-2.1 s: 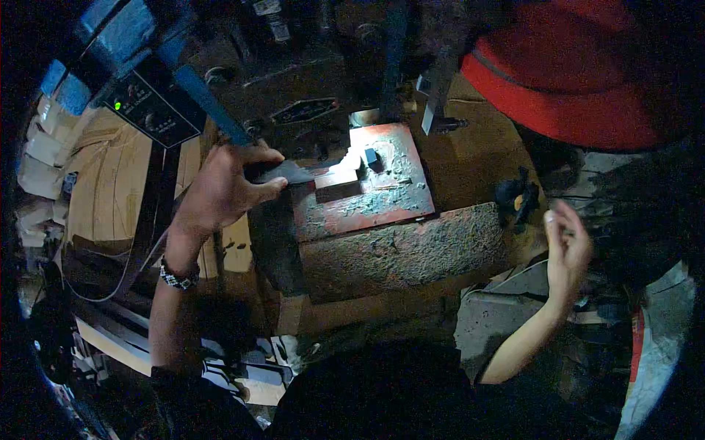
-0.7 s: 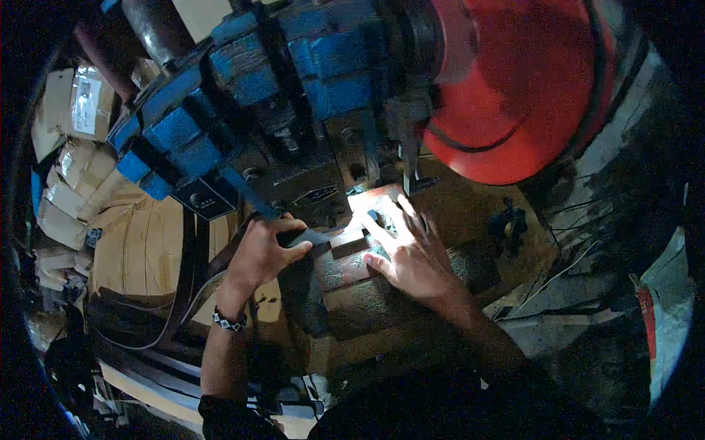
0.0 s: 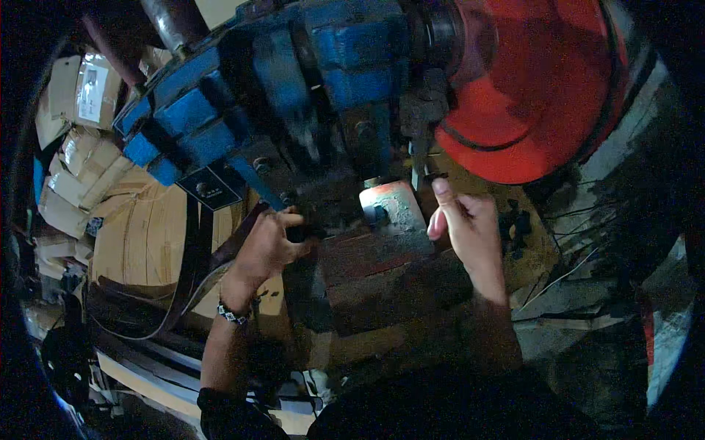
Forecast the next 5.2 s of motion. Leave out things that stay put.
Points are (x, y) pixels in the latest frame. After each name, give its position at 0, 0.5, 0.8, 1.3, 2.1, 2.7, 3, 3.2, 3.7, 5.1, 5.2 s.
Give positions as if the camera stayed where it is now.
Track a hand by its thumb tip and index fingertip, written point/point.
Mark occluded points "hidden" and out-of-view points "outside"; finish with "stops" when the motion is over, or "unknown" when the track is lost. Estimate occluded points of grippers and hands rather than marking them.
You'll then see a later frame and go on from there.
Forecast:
single dark brown leather strap: (270, 229) (273, 230) (263, 269) (318, 342) (286, 314) (281, 329) (144, 275) (174, 263) (156, 351) hidden hidden
small bunch of brown leather straps: (187, 275) (187, 275) (187, 275) (187, 275) (187, 275) (187, 275) (187, 275) (187, 275) (187, 307) (28, 238) (31, 228)
left hand: (314, 242)/(309, 221) (301, 240)/(297, 220) (276, 290)/(275, 260) (328, 358)/(317, 320) (284, 332)/(293, 322) (264, 341)/(285, 337) (101, 276)/(128, 237) (99, 245)/(104, 237) (203, 350)/(204, 335) unknown
right hand: (440, 182)/(441, 228) (443, 234)/(447, 271) (418, 274)/(417, 285) (409, 323)/(415, 301) (428, 315)/(427, 293) (432, 302)/(428, 291) (433, 285)/(432, 278) (352, 316)/(353, 302) (206, 285)/(193, 275) (47, 293)/(40, 236) (64, 301)/(40, 225)

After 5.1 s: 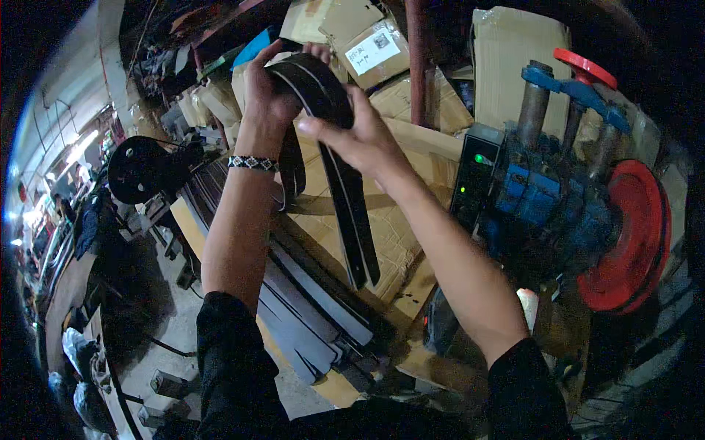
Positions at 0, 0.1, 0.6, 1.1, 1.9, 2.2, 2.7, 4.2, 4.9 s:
small bunch of brown leather straps: (303, 79) (314, 79) (331, 144) (316, 167) (325, 200) (326, 198) (346, 165) (327, 184) (327, 184)
left hand: (280, 41)/(306, 45) (283, 39)/(309, 42) (271, 97)/(302, 101) (269, 124)/(295, 117) (280, 186)/(271, 187) (310, 185)/(296, 185) (322, 183)/(305, 181) (275, 245)/(257, 234) (272, 246)/(262, 239)
right hand: (304, 129)/(326, 96) (309, 152)/(345, 95) (456, 302)/(464, 266) (512, 338)/(524, 300) (390, 262)/(404, 244) (405, 263)/(417, 247) (401, 202)/(412, 183) (320, 297)/(336, 280) (332, 273)/(343, 280)

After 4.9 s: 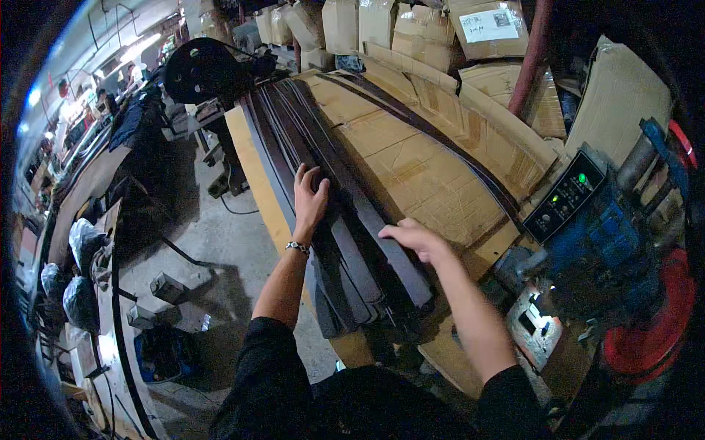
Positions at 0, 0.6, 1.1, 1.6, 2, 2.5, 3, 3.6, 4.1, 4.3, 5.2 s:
thick stack of brown leather straps: (352, 198) (347, 200) (353, 178) (348, 169) (359, 176) (371, 176) (370, 174) (363, 182) (403, 196) (435, 252) (440, 302)
left hand: (323, 179)/(314, 169) (323, 182)/(314, 170) (323, 180)/(314, 169) (364, 172)/(397, 180) (368, 171)/(403, 185) (370, 176)/(406, 184) (366, 176)/(406, 187) (355, 175)/(400, 180) (381, 188)/(383, 215) (432, 245)/(420, 221) (444, 309)/(482, 299)
right hand: (381, 226)/(388, 236) (364, 247)/(388, 243) (398, 207)/(394, 221) (398, 189)/(396, 198) (391, 206)/(407, 194) (396, 227)/(406, 195) (402, 207)/(411, 193) (383, 235)/(405, 196) (448, 251)/(456, 224) (507, 328)/(519, 292) (510, 370)/(516, 357)

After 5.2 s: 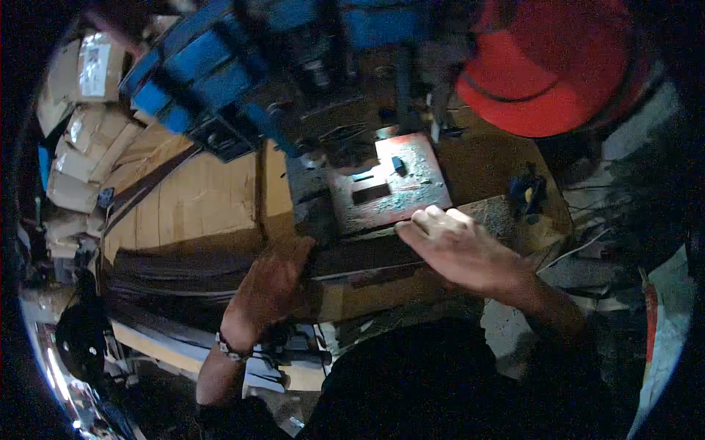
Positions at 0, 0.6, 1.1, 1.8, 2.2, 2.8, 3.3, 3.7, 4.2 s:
thick stack of brown leather straps: (308, 264) (351, 269) (363, 258) (357, 242) (369, 240) (365, 240) (373, 244) stops
black cloth rag: (528, 192) (528, 192) (529, 188) (491, 257) (469, 257) (480, 257) (541, 227) (470, 259) hidden
left hand: (303, 281)/(312, 236) (377, 277)/(383, 234) (376, 278)/(374, 239) (354, 267)/(352, 231) (364, 270)/(356, 230) (361, 273)/(351, 229) (365, 273)/(361, 232) (365, 272)/(362, 231) (365, 273)/(358, 237)
right hand: (426, 247)/(415, 230) (412, 263)/(396, 233) (511, 177)/(533, 174) (466, 263)/(478, 227) (434, 261)/(460, 260) (449, 265)/(465, 251) (516, 229)/(528, 207) (429, 266)/(443, 244) (454, 242)/(464, 216)

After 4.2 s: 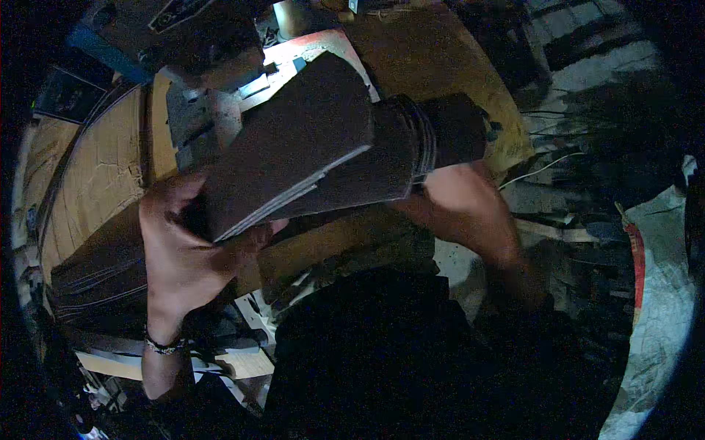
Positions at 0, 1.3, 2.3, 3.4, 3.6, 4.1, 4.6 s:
black cloth rag: hidden hidden hidden (457, 136) (454, 162) (453, 148) (432, 171)
left hand: (266, 224)/(245, 174) (276, 223)/(250, 174) (252, 232)/(218, 163) (261, 228)/(235, 168) (259, 234)/(235, 167) (255, 239)/(227, 171) (265, 226)/(223, 176)
right hand: (389, 158)/(397, 123) (353, 216)/(374, 193) (374, 185)/(384, 156) (412, 134)/(421, 96) (399, 173)/(398, 123) (403, 157)/(422, 124) (389, 179)/(398, 138)

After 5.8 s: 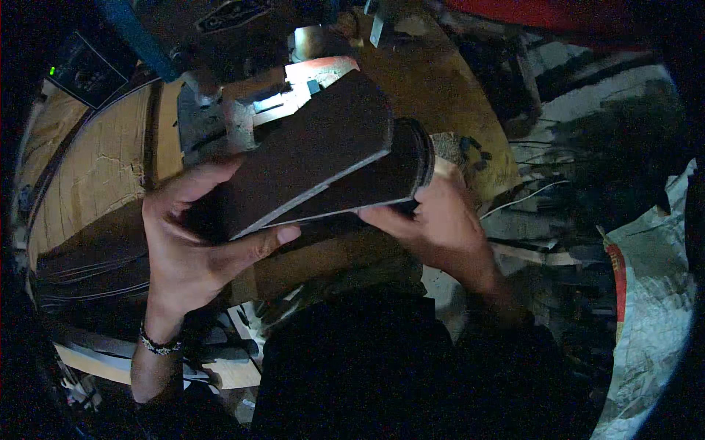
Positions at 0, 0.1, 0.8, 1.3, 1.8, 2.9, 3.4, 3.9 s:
thick stack of brown leather straps: (275, 187) (269, 190) (279, 194) (259, 197) (254, 191) (257, 194) (255, 192) (263, 189)
black cloth rag: (402, 208) (429, 195) (516, 151) (464, 177) (407, 205) (391, 182) (401, 192) (399, 188)
left hand: (287, 241)/(258, 172) (281, 241)/(254, 176) (290, 236)/(264, 173) (256, 241)/(225, 170) (258, 238)/(230, 168) (265, 242)/(238, 173) (268, 246)/(236, 173) (268, 253)/(244, 173)
right hand: (362, 199)/(381, 166) (387, 191)/(405, 162) (532, 136)/(526, 119) (346, 212)/(351, 173) (362, 202)/(364, 169) (354, 202)/(354, 162) (364, 184)/(366, 143) (351, 199)/(350, 160)

